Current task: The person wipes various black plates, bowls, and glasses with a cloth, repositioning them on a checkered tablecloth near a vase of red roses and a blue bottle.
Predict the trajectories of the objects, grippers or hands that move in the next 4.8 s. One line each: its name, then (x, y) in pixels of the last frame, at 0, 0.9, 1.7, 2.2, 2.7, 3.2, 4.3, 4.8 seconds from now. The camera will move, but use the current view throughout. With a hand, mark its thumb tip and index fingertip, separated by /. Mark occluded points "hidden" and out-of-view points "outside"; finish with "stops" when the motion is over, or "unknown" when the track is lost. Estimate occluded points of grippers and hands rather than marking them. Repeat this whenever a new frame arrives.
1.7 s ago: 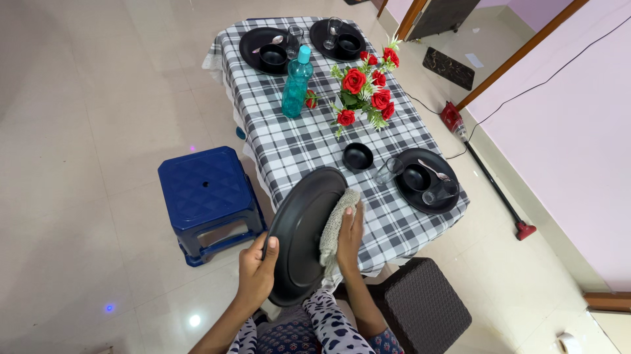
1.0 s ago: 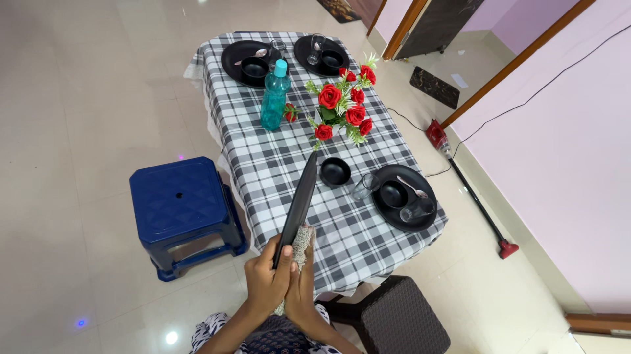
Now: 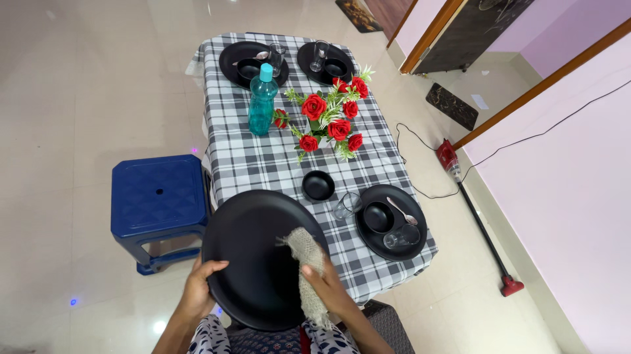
black plate: (262, 260) (278, 256) (286, 253) (287, 242) stops
beige knitted cloth: (311, 270) (305, 228) (360, 302) (366, 286) (345, 235) (306, 217) (247, 273) (241, 291)
small black bowl: (318, 186) (318, 186) (318, 186) (317, 184) (307, 187) (287, 193) (246, 241) (218, 248)
left hand: (220, 258)/(226, 243) (248, 257)/(254, 249) (247, 264)/(231, 254) (310, 211)/(319, 196) (342, 207)/(344, 227) (266, 194)/(299, 195) (242, 250)/(248, 236) (224, 252)/(237, 234)
right hand: (299, 279)/(296, 254) (301, 214)/(311, 192) (370, 288)/(369, 274) (380, 270)/(370, 257) (362, 225)/(362, 211) (304, 219)/(312, 188) (249, 266)/(256, 237) (230, 263)/(232, 249)

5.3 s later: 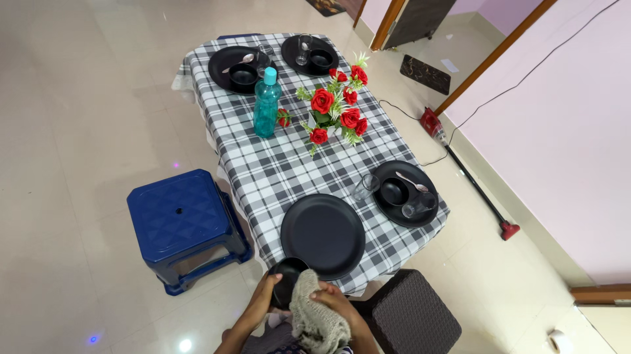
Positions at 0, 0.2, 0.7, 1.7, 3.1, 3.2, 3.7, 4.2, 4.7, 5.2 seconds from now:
beige knitted cloth: (315, 315) (346, 292) (415, 265) (407, 195) (384, 239) (381, 251) (402, 258) (403, 252) (402, 241) (394, 249)
small black bowl: (286, 279) (287, 257) (310, 217) (315, 211) stops
clear drinking glass: (366, 186) (366, 186) (366, 186) (392, 209) (378, 223) (377, 224) (361, 225) (344, 228) (351, 223) (351, 223)
left hand: (281, 277)/(281, 273) (270, 260)/(278, 262) (307, 230)/(287, 235) (405, 216)/(396, 224) (397, 226)/(371, 205) (396, 226)/(373, 205) (371, 231)/(357, 212) (354, 237)/(342, 217) (330, 245)/(317, 233) (315, 271)/(310, 263)
right hand: (310, 293)/(302, 288) (347, 269)/(337, 268) (423, 246)/(410, 238) (411, 185)/(409, 175) (393, 222)/(367, 221) (390, 225)/(366, 221) (411, 239)/(405, 240) (414, 234)/(406, 236) (425, 227)/(406, 224) (423, 235)/(403, 228)

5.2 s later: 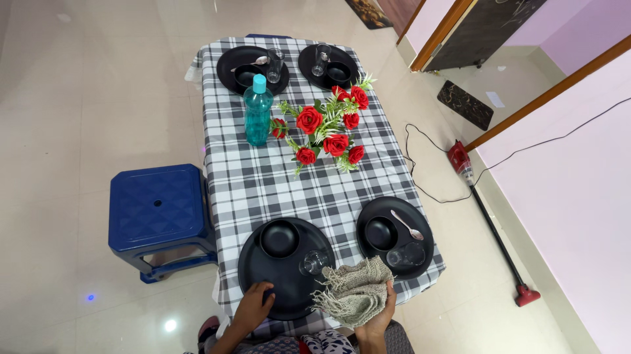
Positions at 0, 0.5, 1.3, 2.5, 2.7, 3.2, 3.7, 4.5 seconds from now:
beige knitted cloth: (355, 292) (318, 341) outside outside outside outside outside (542, 229)
dark brown woven stool: (397, 339) (397, 339) (397, 339) outside outside outside outside outside
clear drinking glass: (405, 256) (405, 256) (405, 256) (405, 256) (405, 256) (405, 256) (405, 256) (412, 235)
left hand: (272, 293)/(269, 283) (255, 317)/(255, 307) (270, 317)/(265, 299) outside outside outside outside (440, 241)/(414, 246)
right hand: (391, 285)/(372, 270) (356, 340)/(340, 319) outside outside outside outside/(616, 350) outside/(625, 340) (559, 206)/(535, 203)

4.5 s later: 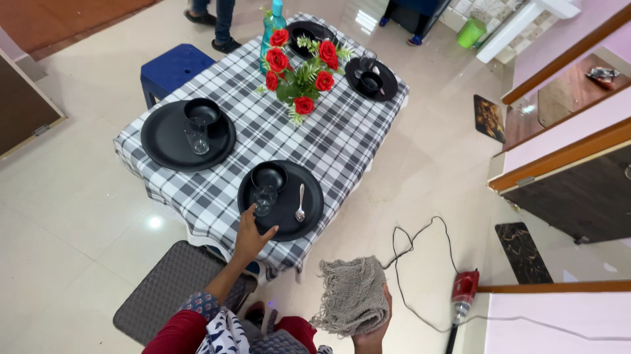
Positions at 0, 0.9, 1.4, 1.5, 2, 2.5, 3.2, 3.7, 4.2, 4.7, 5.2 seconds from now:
beige knitted cloth: (353, 296) (386, 197) (369, 191) (365, 188) (358, 190) (360, 193) (363, 196) (329, 194) (280, 196) (290, 169) (295, 178)
clear drinking glass: (263, 202) (284, 134) stops
small black bowl: (268, 177) (268, 177) (263, 190) (264, 190) (255, 164) (259, 149) stops
steel spoon: (301, 203) (301, 203) (301, 203) (301, 203) (301, 203) (297, 206) (319, 174) stops
black plate: (280, 200) (280, 200) (280, 200) (280, 200) (280, 200) (280, 200) (280, 200) (275, 222) (286, 212) (295, 213) (290, 208)
left hand: (276, 227)/(252, 206) (293, 140)/(269, 131) (284, 192)/(260, 173) (279, 186)/(252, 177) (247, 146)/(224, 168) (296, 211)/(282, 207) (284, 193)/(271, 186) (250, 240)/(248, 239) (270, 223)/(255, 218) (284, 224)/(265, 209) (285, 228)/(265, 208)
right hand: (386, 290)/(373, 273) (409, 181)/(393, 177) (387, 172)/(371, 174) (383, 168)/(367, 169) (374, 168)/(357, 171) (377, 170)/(362, 172) (379, 172)/(362, 175) (342, 172)/(323, 178) (274, 204)/(264, 185) (286, 167)/(281, 149) (288, 178)/(290, 155)

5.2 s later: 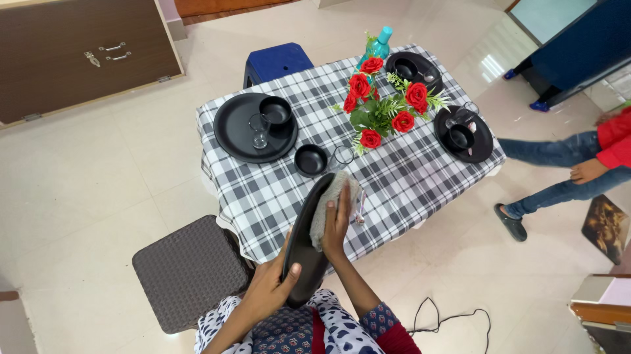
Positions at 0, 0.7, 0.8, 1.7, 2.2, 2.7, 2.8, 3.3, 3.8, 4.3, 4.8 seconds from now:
beige knitted cloth: (330, 208) (337, 282) (338, 276) (346, 224) (340, 217) (372, 234) (378, 237) (395, 255) (351, 245) (327, 244) (355, 241)
black plate: (309, 241) (289, 247) (293, 253) (344, 203) (361, 191) (367, 209) (350, 211) (345, 230) (346, 230) (329, 222) (299, 240)
left hand: (295, 261)/(287, 228) (274, 262)/(262, 234) (240, 234)/(220, 230) (311, 229)/(316, 246) (339, 223)/(338, 235) (381, 254)/(378, 249) (371, 253)/(370, 247) (278, 243)/(261, 242) (298, 249)/(293, 245) (301, 251)/(286, 238) (270, 266)/(252, 267)
right hand: (322, 206)/(334, 184) (331, 248)/(325, 233) (349, 243)/(335, 238) (346, 232)/(352, 204) (345, 217)/(341, 196) (370, 199)/(348, 192) (389, 197)/(357, 199) (389, 225)/(368, 228) (344, 253)/(335, 227) (326, 257)/(312, 230) (350, 232)/(341, 217)

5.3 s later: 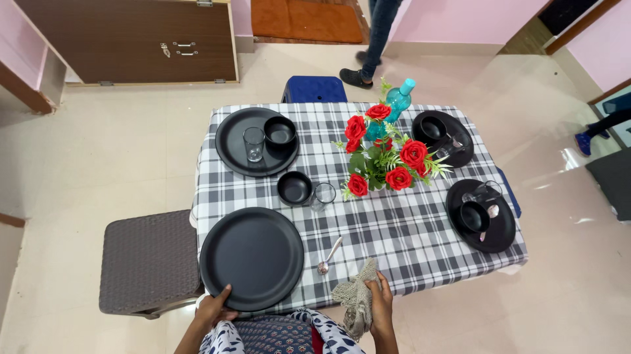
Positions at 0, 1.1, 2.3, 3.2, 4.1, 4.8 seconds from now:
beige knitted cloth: (356, 297) (316, 247) (298, 281) (308, 302) (369, 310) (363, 305)
small black bowl: (295, 188) (310, 218) (293, 246) (266, 273) (241, 239) (241, 239)
left hand: (230, 282)/(228, 302) (309, 212)/(313, 239) (291, 267)/(288, 224) (252, 263)/(260, 250) (212, 269)/(194, 275) (216, 272)/(205, 285)
right hand: (368, 281)/(368, 271) (334, 234)/(334, 219) (304, 271)/(312, 242) (308, 287)/(292, 275) (383, 292)/(368, 283) (379, 285)/(366, 277)

